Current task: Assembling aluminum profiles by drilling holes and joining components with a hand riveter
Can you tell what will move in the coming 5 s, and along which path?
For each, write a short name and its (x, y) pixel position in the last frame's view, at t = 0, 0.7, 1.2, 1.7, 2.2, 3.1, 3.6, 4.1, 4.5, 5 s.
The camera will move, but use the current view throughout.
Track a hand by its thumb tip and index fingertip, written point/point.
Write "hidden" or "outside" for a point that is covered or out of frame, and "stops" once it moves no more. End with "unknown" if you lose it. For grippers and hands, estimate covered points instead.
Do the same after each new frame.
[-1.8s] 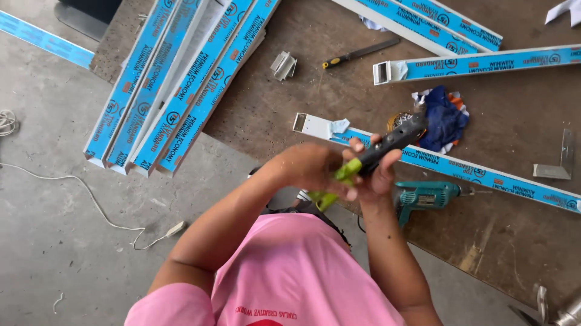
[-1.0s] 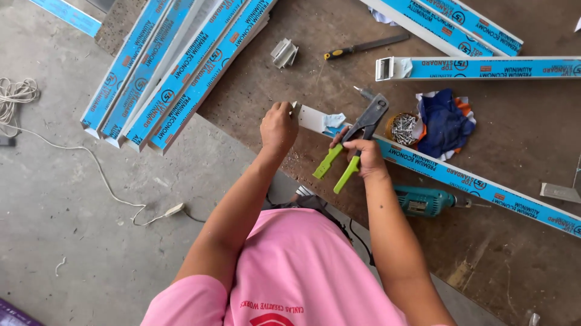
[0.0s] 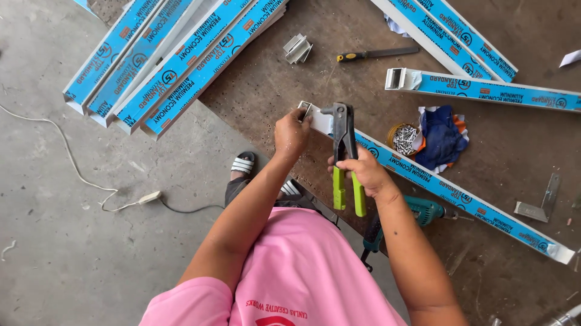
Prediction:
hand riveter with green handles: (345, 152) (340, 149) (339, 148) (345, 140) (343, 143) (349, 148) (336, 145) (341, 146) (399, 228) (444, 246)
aluminum profile with blue film and end bracket: (434, 183) (422, 179) (425, 179) (430, 179) (418, 179) (434, 180) (420, 176) (431, 179) (436, 181) (436, 181)
left hand: (309, 119)/(307, 112) (315, 121)/(312, 111) (314, 119)/(314, 114) (318, 120)/(315, 112) (317, 120)/(317, 113) (317, 121)/(314, 113) (317, 120)/(314, 113) (317, 122)/(315, 114) (372, 127)/(374, 130) (402, 137)/(405, 134)
right hand: (337, 166)/(334, 150) (331, 154)/(330, 146) (330, 147)/(333, 152) (330, 148)/(346, 149) (326, 151)/(341, 147) (337, 158)/(356, 163) (323, 153)/(336, 148) (325, 149)/(339, 155) (395, 249)/(408, 257) (436, 252)/(427, 258)

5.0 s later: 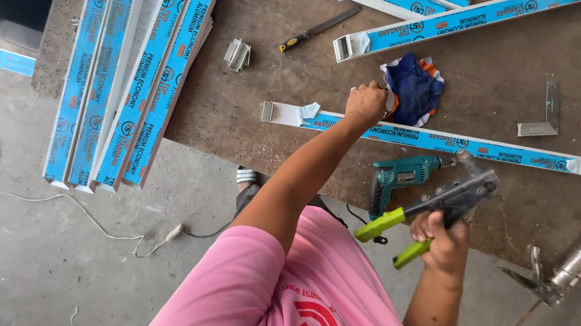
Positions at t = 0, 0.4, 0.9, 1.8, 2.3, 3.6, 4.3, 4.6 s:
hand riveter with green handles: (440, 205) (395, 173) (332, 153) (318, 152) (311, 144) (318, 153) (309, 147) (314, 141)
small silver blind rivet: hidden (379, 92) (310, 86) (292, 93) hidden hidden hidden hidden
left hand: (377, 102)/(379, 97) (377, 100)/(372, 87) (318, 92)/(310, 71) (298, 92)/(294, 82) (271, 91)/(279, 86) (286, 134)/(269, 119) (283, 128)/(275, 126) (285, 128)/(275, 127)
right hand: (434, 213)/(428, 220) (404, 171)/(384, 170) (337, 155)/(329, 161) (315, 155)/(318, 165) (302, 169)/(301, 147) (306, 158)/(314, 166) (300, 158)/(307, 160) (303, 149)/(313, 154)

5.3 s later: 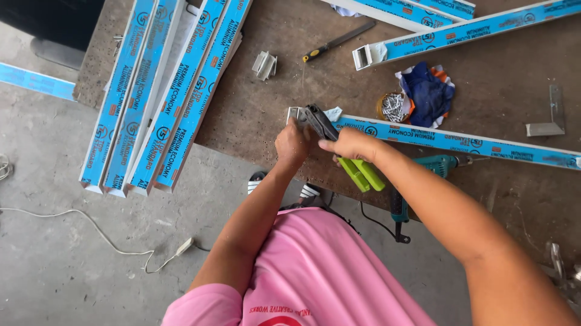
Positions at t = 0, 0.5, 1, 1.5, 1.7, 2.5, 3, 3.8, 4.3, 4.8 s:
hand riveter with green handles: (336, 142) (332, 146) (334, 151) (334, 156) (332, 151) (328, 149) (332, 150) (329, 151) (405, 191) (495, 242)
aluminum profile with blue film and end bracket: (438, 139) (435, 138) (436, 137) (439, 143) (441, 138) (442, 138) (441, 138) (441, 139) (454, 140) (454, 140)
left hand: (307, 128)/(297, 129) (307, 132)/(298, 131) (306, 129)/(297, 127) (304, 131)/(296, 128) (304, 130)/(296, 128) (304, 129)/(296, 126) (305, 129)/(297, 127) (304, 128)/(298, 126) (345, 118)/(330, 107) (395, 105)/(394, 100)
right hand: (322, 145)/(336, 149) (317, 143)/(332, 124) (318, 159)/(329, 155) (324, 157)/(341, 159) (319, 158)/(329, 156) (314, 156)/(326, 148) (318, 157)/(327, 166) (314, 155)/(325, 158) (385, 202)/(398, 207) (486, 252)/(490, 254)

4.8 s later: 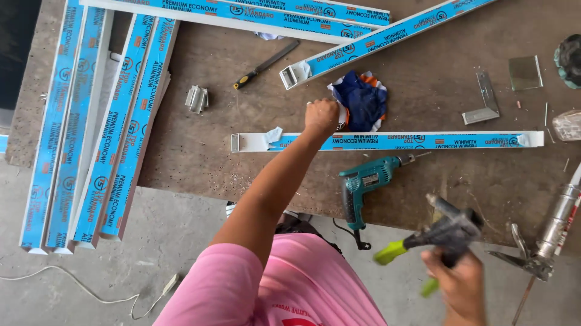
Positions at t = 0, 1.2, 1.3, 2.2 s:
hand riveter with green handles: (436, 239) (369, 174) (372, 171) (441, 202)
aluminum profile with blue film and end bracket: (387, 141) (387, 141) (387, 141) (427, 102)
left hand: (335, 115)/(334, 110) (368, 115)/(362, 115) (370, 116)/(367, 117) (306, 142)/(300, 117)
right hand: (428, 251)/(434, 251) (374, 170)/(356, 169) (373, 176)/(366, 181) (413, 184)/(447, 183)

